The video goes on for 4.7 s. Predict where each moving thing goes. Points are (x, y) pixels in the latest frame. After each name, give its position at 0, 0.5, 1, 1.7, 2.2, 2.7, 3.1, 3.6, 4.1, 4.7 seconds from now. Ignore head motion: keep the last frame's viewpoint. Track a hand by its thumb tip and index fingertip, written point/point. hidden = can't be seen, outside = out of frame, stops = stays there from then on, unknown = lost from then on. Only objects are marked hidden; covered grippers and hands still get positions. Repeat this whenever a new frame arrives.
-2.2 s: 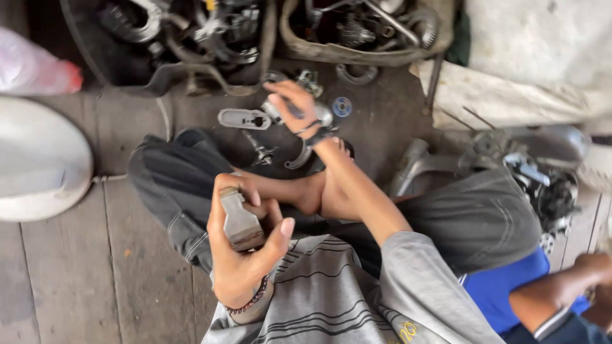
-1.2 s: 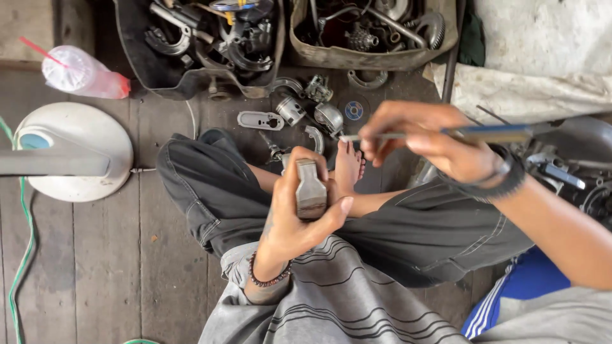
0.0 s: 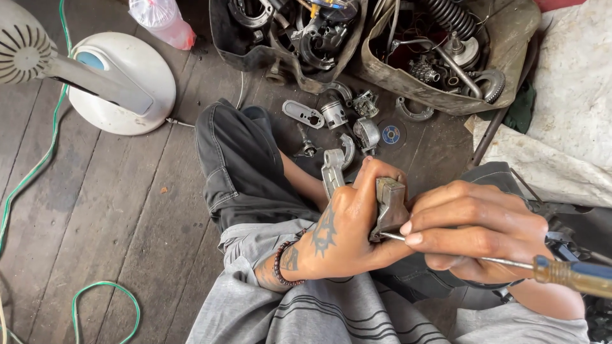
screwdriver with blue and amber handle: (521, 265) (521, 238) (518, 234) (511, 228) (500, 223) (489, 256) (494, 255) (488, 224) (510, 248) (504, 257)
left hand: (424, 230)/(399, 191) (425, 235)/(401, 192) (422, 232)/(400, 192) (417, 232)/(395, 190) (415, 231)/(393, 187) (405, 220)/(388, 181) (410, 226)/(397, 184) (413, 229)/(401, 188) (414, 247)/(401, 195) (412, 247)/(399, 196)
right hand: (437, 260)/(413, 242) (446, 253)/(417, 237) (438, 246)/(416, 235) (438, 239)/(413, 228) (425, 233)/(407, 229) (411, 240)/(399, 228) (413, 244)/(402, 230) (416, 227)/(408, 223) (433, 256)/(411, 248) (426, 261)/(404, 249)

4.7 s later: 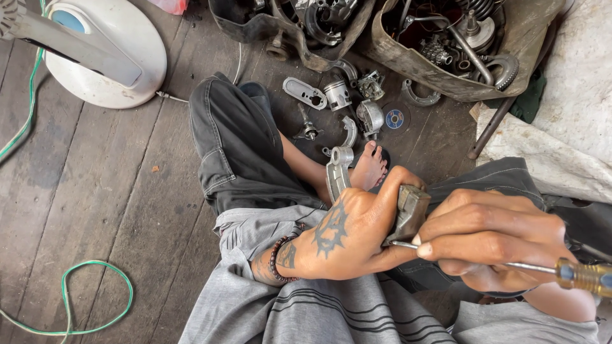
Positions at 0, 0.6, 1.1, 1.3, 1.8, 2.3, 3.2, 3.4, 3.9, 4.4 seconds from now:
curved metal brake shoe: (408, 218) (409, 216) (410, 220) (408, 219) (405, 205) (408, 219) (410, 218) (410, 217) (409, 214) (408, 206)
screwdriver with blue and amber handle: (543, 269) (550, 259) (547, 259) (545, 258) (530, 287) (547, 262) (547, 258) (548, 259) (543, 267) (527, 295)
left hand: (430, 247)/(417, 191) (429, 246)/(417, 187) (432, 252)/(418, 196) (431, 249)/(416, 193) (424, 228)/(413, 184) (427, 252)/(415, 193) (430, 250)/(417, 194) (430, 250)/(418, 194) (428, 245)/(416, 189) (420, 232)/(416, 194)
right hand: (452, 268)/(425, 252) (464, 254)/(434, 245) (455, 251)/(431, 251) (451, 255)/(428, 248) (437, 262)/(422, 237) (452, 260)/(429, 250) (456, 251)/(430, 248) (455, 249)/(431, 248) (446, 260)/(423, 244) (427, 273)/(418, 244)

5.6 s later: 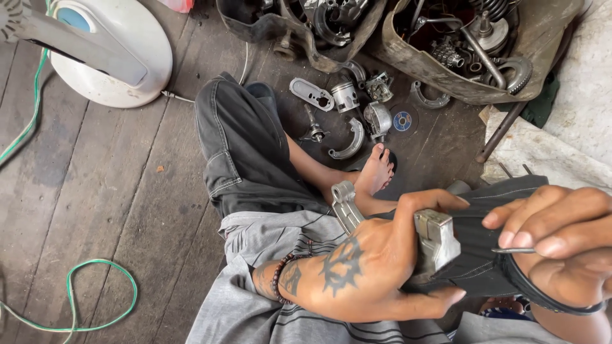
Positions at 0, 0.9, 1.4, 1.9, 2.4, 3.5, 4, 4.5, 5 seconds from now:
curved metal brake shoe: (432, 248) (422, 224) (412, 221) (412, 223) (402, 213) (410, 220) (412, 223) stops
screwdriver with blue and amber handle: (598, 250) (598, 274) outside (599, 273) (564, 298) (567, 315) (609, 313) (581, 310) (547, 323)
left hand: (459, 293)/(444, 194) (441, 240)/(432, 192) (447, 249)/(435, 199) (443, 251)/(422, 168) (436, 245)/(413, 191) (444, 253)/(418, 188) (451, 282)/(427, 199) (447, 265)/(422, 198) (445, 255)/(423, 199)
right hand: (600, 259)/(547, 254) (504, 257)/(470, 244) (591, 253)/(533, 232) (505, 268)/(463, 248) (461, 263)/(443, 243) (472, 267)/(450, 243) (526, 285)/(491, 259) (476, 270)/(458, 250) (461, 264)/(455, 249)

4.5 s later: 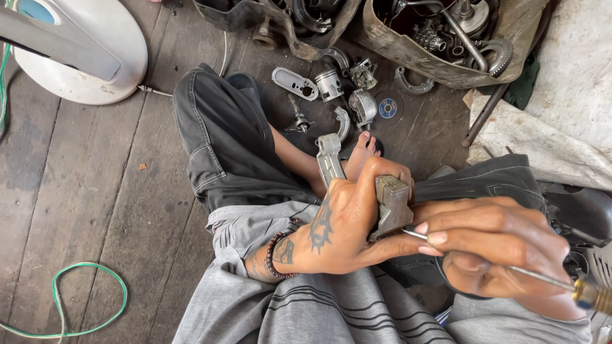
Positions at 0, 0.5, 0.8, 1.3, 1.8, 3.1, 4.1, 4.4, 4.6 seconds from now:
curved metal brake shoe: (391, 209) (392, 212) (396, 213) (386, 209) (270, 143) (262, 75) (274, 76) stops
screwdriver with blue and amber handle: (560, 284) (528, 299) (569, 272) (584, 230) (495, 108) hidden (383, 50) (371, 56) (368, 57)
left hand: (430, 248)/(404, 183) (428, 239)/(405, 184) (436, 272)/(406, 187) (433, 266)/(402, 185) (333, 139)/(285, 116) (301, 69)/(269, 59) (315, 74)/(290, 60) (319, 74)/(295, 63) (319, 73)/(295, 62)
right hand: (459, 251)/(442, 232) (445, 246)/(438, 232) (476, 241)/(454, 228) (514, 234)/(469, 221) (429, 118)/(410, 122) (353, 83)/(361, 81) (370, 34)/(367, 41) (356, 43)/(354, 41) (355, 46)/(352, 45)

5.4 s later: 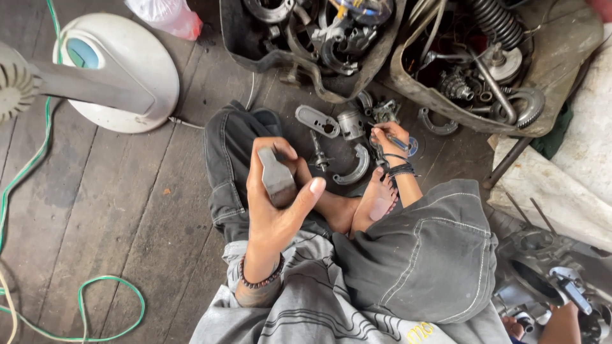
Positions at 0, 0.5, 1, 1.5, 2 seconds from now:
curved metal brake shoe: (277, 180) (292, 192) (320, 144) (338, 52) (334, 56)
screwdriver with blue and amber handle: (387, 137) (364, 126) (373, 154) (366, 176) (364, 168)
left hand: (318, 179)/(297, 163) (335, 189)/(311, 166) (308, 127)/(310, 104) (327, 26)/(327, 28) (336, 77)/(325, 65)
right hand: (376, 128)/(375, 126) (358, 113)/(353, 109) (361, 145)/(362, 144) (353, 161)/(362, 150) (345, 170)/(362, 151)

